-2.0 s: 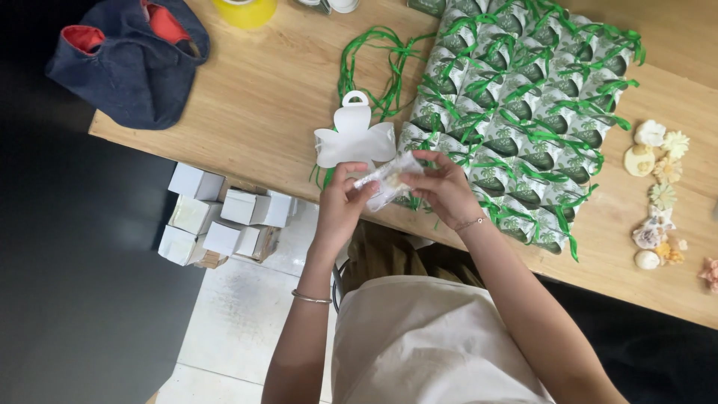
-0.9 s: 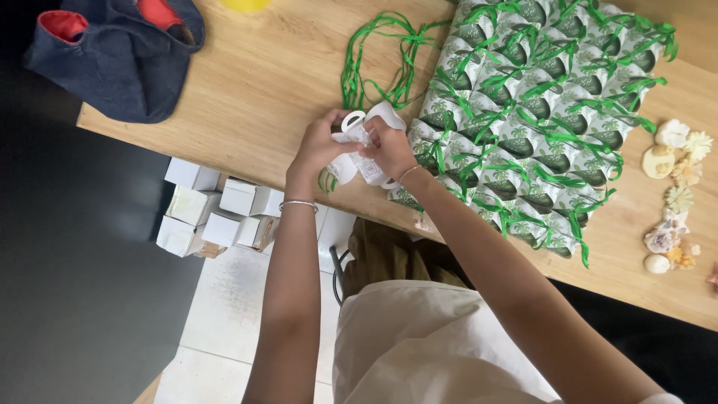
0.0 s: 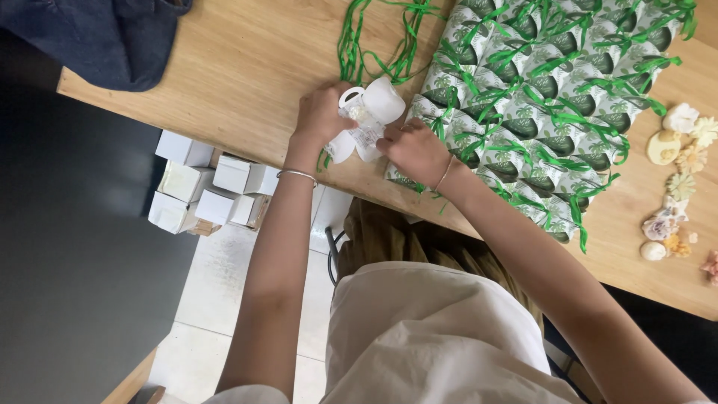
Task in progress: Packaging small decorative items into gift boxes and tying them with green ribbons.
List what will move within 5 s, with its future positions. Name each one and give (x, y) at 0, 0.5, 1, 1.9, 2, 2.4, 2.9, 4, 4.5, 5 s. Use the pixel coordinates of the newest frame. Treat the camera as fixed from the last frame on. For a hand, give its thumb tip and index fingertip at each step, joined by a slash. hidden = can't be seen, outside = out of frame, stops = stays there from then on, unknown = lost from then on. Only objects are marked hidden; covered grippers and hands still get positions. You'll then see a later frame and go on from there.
green and white paper gift box: (363, 119) (360, 124) (345, 139) (353, 140) (353, 141) (358, 140) (358, 140) (359, 136) (351, 146) (356, 150)
left hand: (358, 126)/(353, 93) (354, 122)/(357, 92) (344, 165)/(316, 116) (358, 160)/(342, 119) (359, 159)/(344, 118) (365, 158)/(351, 119) (353, 139)/(351, 136) (354, 143)/(348, 134) (349, 156)/(327, 130) (345, 147)/(333, 137)
right hand: (391, 153)/(388, 149) (379, 129)/(367, 126) (361, 125)/(354, 118) (369, 141)/(355, 114) (369, 141)/(356, 110) (370, 141)/(366, 129) (375, 145)/(363, 131) (368, 144)/(368, 122) (359, 145)/(353, 137) (362, 150)/(359, 144)

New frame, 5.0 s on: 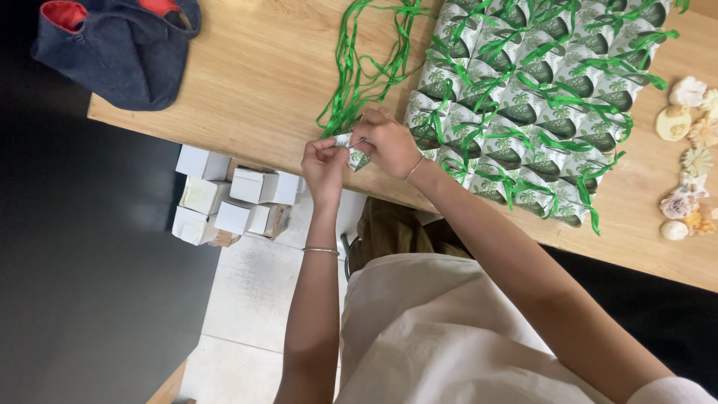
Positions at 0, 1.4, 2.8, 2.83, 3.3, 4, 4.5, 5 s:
green and white paper gift box: (353, 150) (362, 145) (366, 157) (366, 157) (365, 158) (365, 161) stops
single green ribbon: hidden hidden (419, 197) (415, 196) (404, 201) (368, 147) (360, 145) (358, 146)
left hand: (344, 149)/(332, 140) (347, 100)/(341, 98) (356, 246)/(364, 243) (357, 243)/(362, 238) (347, 140)/(348, 131) (358, 154)/(364, 143) (318, 137)/(307, 133) (252, 118)/(256, 117)
right hand: (359, 150)/(356, 144) (374, 151)/(364, 149) (460, 103)/(442, 103) (444, 115)/(429, 116) (374, 166)/(379, 173) (368, 155)/(375, 154) (384, 164)/(391, 157) (425, 139)/(415, 130)

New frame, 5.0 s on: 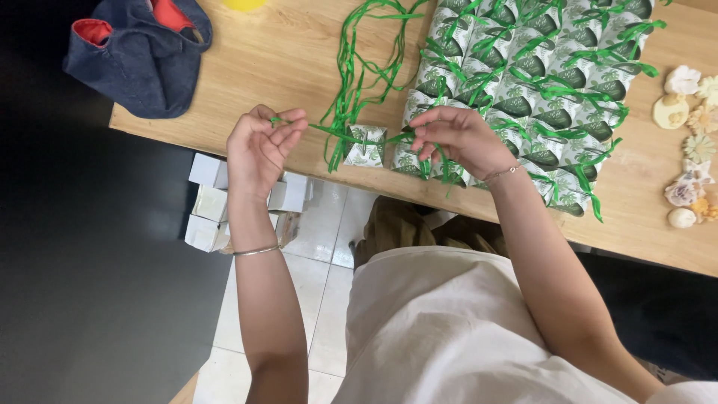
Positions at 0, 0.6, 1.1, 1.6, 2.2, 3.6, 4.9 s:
green and white paper gift box: (365, 147) (365, 147) (365, 147) (365, 147) (365, 147) (369, 150) (364, 166)
single green ribbon: (362, 141) (370, 133) (377, 122) (373, 124) (374, 125) (368, 148) (365, 157)
left hand: (265, 120)/(269, 119) (358, 113)/(357, 89) (384, 109)/(382, 101) (376, 116)/(366, 113) (365, 124)/(357, 121) (251, 176)/(243, 177) (362, 160)/(358, 157)
right hand: (425, 133)/(416, 125) (404, 104)/(397, 110) (392, 108)/(385, 113) (387, 130)/(383, 102) (387, 133)/(379, 113) (483, 114)/(483, 111) (372, 159)/(372, 154)

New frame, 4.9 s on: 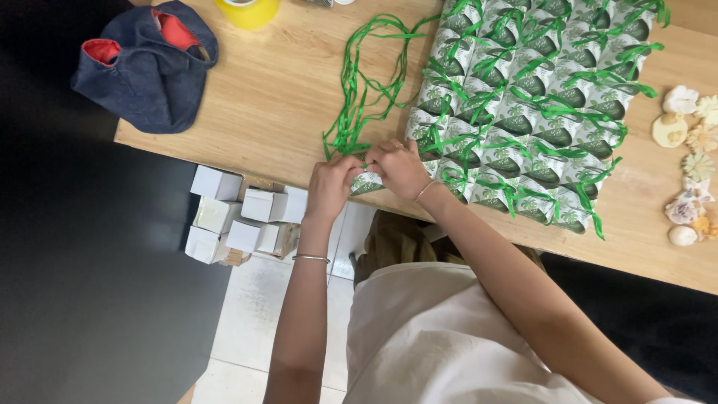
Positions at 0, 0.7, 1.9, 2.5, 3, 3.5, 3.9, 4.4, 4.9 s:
green and white paper gift box: (365, 176) (372, 165) (380, 168) (378, 164) (377, 165) (377, 161) (381, 160) (376, 154) (365, 146)
single green ribbon: (365, 167) (369, 165) (383, 153) (371, 154) (373, 152) (377, 152) (380, 145) (375, 149) (367, 147)
left hand: (362, 170)/(358, 167) (347, 178)/(343, 178) (377, 158)/(378, 153) (370, 159)/(365, 154) (370, 160)/(368, 152) (371, 150)/(367, 146) (375, 151)/(374, 151) (368, 149)/(371, 148) (338, 145)/(332, 138)
right hand: (372, 170)/(372, 165) (388, 163)/(388, 162) (393, 139)/(389, 144) (377, 153)/(373, 149) (377, 159)/(381, 148) (377, 156)/(380, 145) (386, 152)/(388, 139) (378, 154)/(382, 148) (396, 154)/(396, 150)

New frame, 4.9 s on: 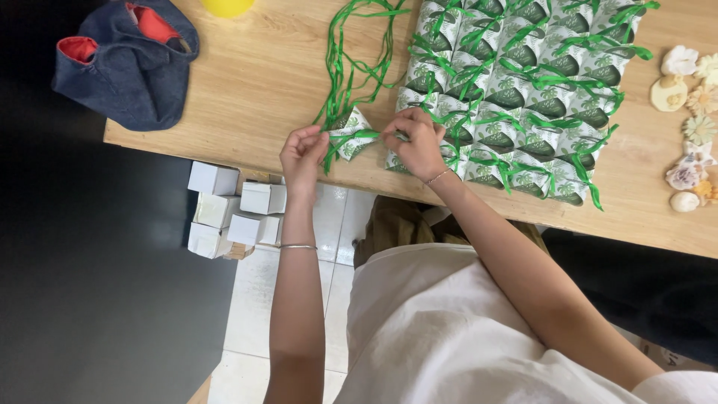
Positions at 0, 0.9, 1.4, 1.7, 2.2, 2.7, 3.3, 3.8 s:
green and white paper gift box: (353, 135) (354, 143) (371, 129) (387, 105) outside outside outside outside
single green ribbon: (356, 136) (353, 138) (377, 129) (389, 105) outside outside outside outside
bunch of green ribbons: (352, 67) (352, 67) (352, 67) (352, 67) (355, 61) (348, 86) (343, 78) (344, 75)
left hand: (326, 135)/(320, 128) (319, 140)/(311, 139) (360, 136)/(360, 129) (381, 113)/(381, 109) (406, 31)/outside (365, 30)/(368, 19) (353, 102)/(353, 85) (351, 105)/(355, 94)
right hand: (386, 141)/(385, 137) (389, 144)/(388, 138) (406, 139)/(401, 132) (399, 127)/(398, 103) outside outside outside outside

